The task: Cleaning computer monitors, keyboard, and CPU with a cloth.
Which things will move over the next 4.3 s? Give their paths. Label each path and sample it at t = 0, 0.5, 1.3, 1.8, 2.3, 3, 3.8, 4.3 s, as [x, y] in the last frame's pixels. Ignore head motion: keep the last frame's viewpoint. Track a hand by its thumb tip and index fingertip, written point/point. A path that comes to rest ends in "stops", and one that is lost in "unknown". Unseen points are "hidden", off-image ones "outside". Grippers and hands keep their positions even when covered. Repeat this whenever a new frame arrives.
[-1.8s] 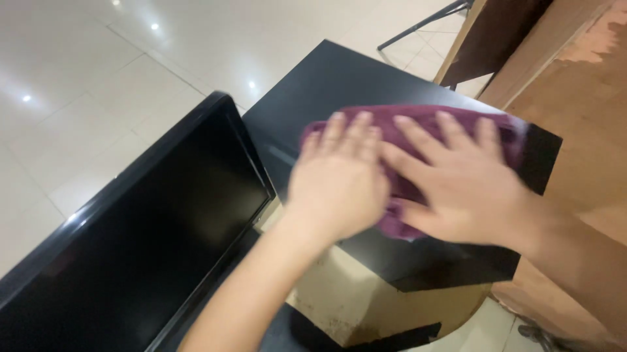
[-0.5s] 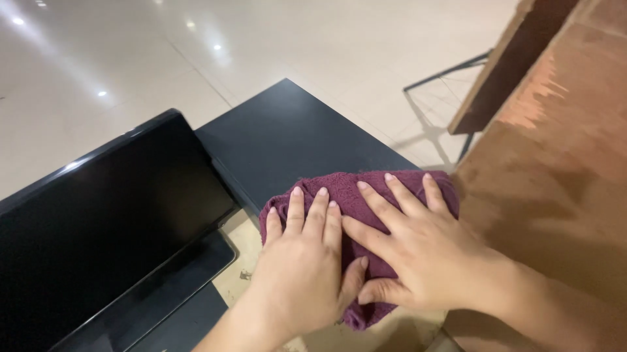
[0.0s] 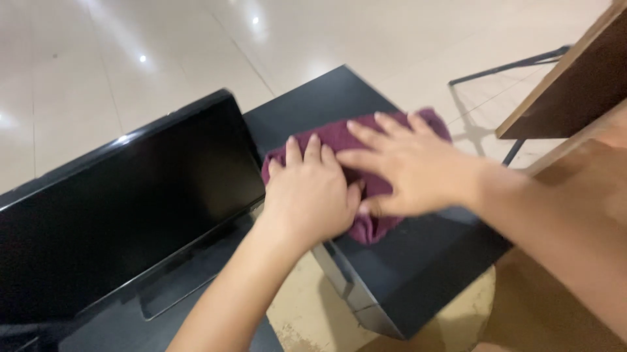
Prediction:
purple cleaning cloth: [358, 168] [348, 128] [367, 192] [378, 185] [332, 151] [339, 205] [357, 276] [324, 297]
left hand: [356, 191]/[323, 144] [358, 145]/[318, 108] [385, 220]/[333, 162] [384, 219]/[340, 149] [342, 177]/[306, 126] [325, 232]/[302, 193] [326, 284]/[325, 256] [331, 304]/[328, 281]
right hand: [362, 215]/[335, 156] [367, 171]/[333, 113] [393, 250]/[350, 172] [390, 231]/[358, 165] [342, 184]/[322, 133] [338, 252]/[308, 191] [320, 298]/[310, 263] [294, 308]/[292, 285]

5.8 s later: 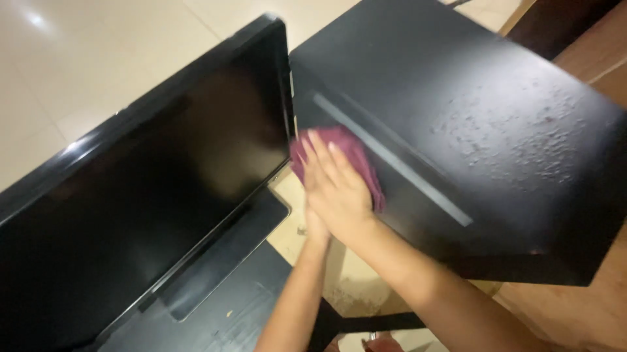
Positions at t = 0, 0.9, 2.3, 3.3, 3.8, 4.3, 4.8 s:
purple cleaning cloth: [338, 166] [338, 119] [464, 210] [404, 231] [406, 227] [424, 192] [398, 221]
left hand: [333, 179]/[314, 155] [326, 139]/[303, 113] [457, 259]/[440, 219] [405, 269]/[413, 255] [412, 250]/[414, 234] [412, 222]/[400, 213] [403, 244]/[387, 232]
right hand: [322, 183]/[320, 154] [320, 145]/[318, 111] [454, 254]/[463, 236] [417, 254]/[447, 215] [416, 240]/[432, 210] [441, 217]/[466, 176] [407, 233]/[414, 209]

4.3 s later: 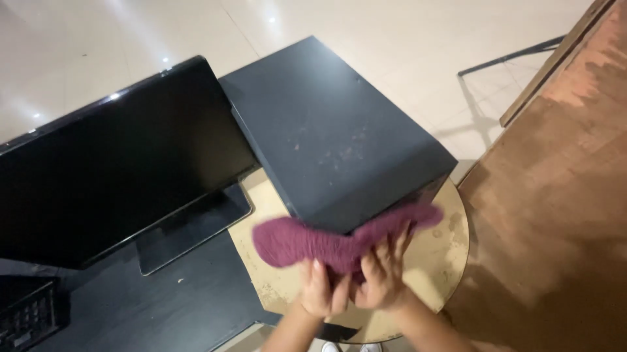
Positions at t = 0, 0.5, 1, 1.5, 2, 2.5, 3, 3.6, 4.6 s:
purple cleaning cloth: [343, 244] [348, 271] [356, 274] [364, 276] [359, 283] [364, 259] [381, 271] [305, 179] [392, 297]
left hand: [341, 274]/[316, 259] [349, 298]/[331, 278] [371, 274]/[357, 250] [378, 288]/[369, 270] [384, 282]/[373, 270] [396, 263]/[376, 248] [409, 287]/[397, 269] [405, 184]/[347, 189] [411, 327]/[402, 310]
right hand: [344, 276]/[366, 238] [355, 288]/[365, 263] [372, 280]/[381, 251] [376, 276]/[376, 253] [377, 277]/[373, 259] [376, 270]/[399, 239] [378, 252]/[380, 228] [381, 171]/[333, 157] [399, 297]/[393, 276]

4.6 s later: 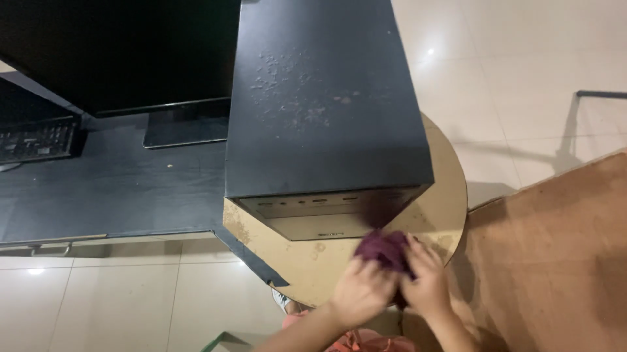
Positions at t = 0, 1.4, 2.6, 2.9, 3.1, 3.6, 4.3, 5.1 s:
purple cleaning cloth: [386, 257] [294, 284] [307, 317] [261, 273] [212, 245] [114, 218] [84, 207] [125, 217]
left hand: [385, 290]/[387, 273] [282, 310]/[278, 271] [305, 343]/[277, 307] [262, 286]/[239, 275] [214, 251]/[193, 248] [118, 228]/[114, 233] [88, 221]/[95, 218] [126, 230]/[131, 224]
right hand: [394, 261]/[401, 241] [280, 296]/[290, 263] [307, 342]/[301, 307] [267, 300]/[253, 270] [219, 261]/[205, 235] [109, 234]/[86, 227] [74, 225]/[52, 227] [116, 234]/[89, 220]

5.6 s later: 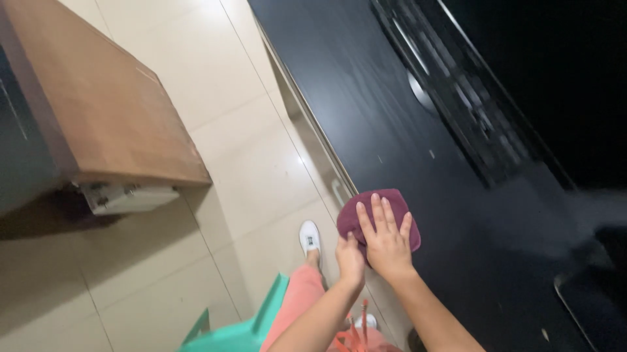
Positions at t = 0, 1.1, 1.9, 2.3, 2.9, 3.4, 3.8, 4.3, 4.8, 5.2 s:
purple cleaning cloth: [379, 223] [344, 162] [272, 31] [270, 21] outside outside outside outside outside outside
left hand: [352, 231]/[354, 219] [324, 163]/[328, 150] [257, 43]/[262, 36] [259, 26]/outside outside outside outside outside outside outside
right hand: [362, 233]/[360, 204] [326, 174]/[333, 131] [253, 36]/outside [259, 47]/[281, 13] outside outside outside outside outside outside

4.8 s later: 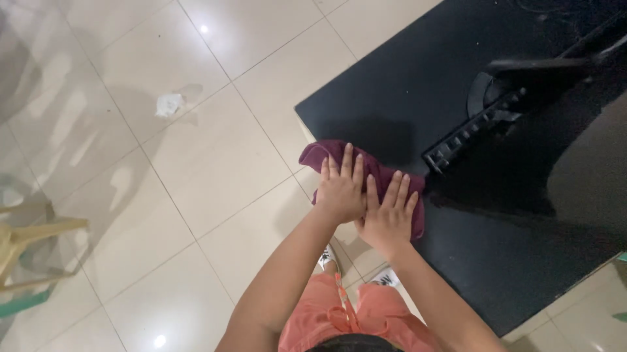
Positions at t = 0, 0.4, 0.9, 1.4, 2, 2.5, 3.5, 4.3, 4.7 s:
purple cleaning cloth: [364, 184] [370, 168] [419, 152] [489, 120] [496, 115] [500, 118] [507, 112] [535, 118] [516, 121]
left hand: [367, 189]/[357, 155] [379, 177]/[369, 138] [423, 167]/[415, 126] [494, 131]/[489, 90] [497, 127]/[499, 85] [507, 126]/[498, 87] [508, 123]/[516, 82] [517, 113]/[514, 72] [500, 120]/[491, 84]
right hand: [354, 214]/[371, 177] [355, 202]/[381, 162] [399, 188]/[426, 150] [474, 152]/[500, 110] [478, 142]/[505, 110] [484, 141]/[513, 107] [486, 136]/[523, 108] [505, 136]/[533, 99] [493, 143]/[514, 104]

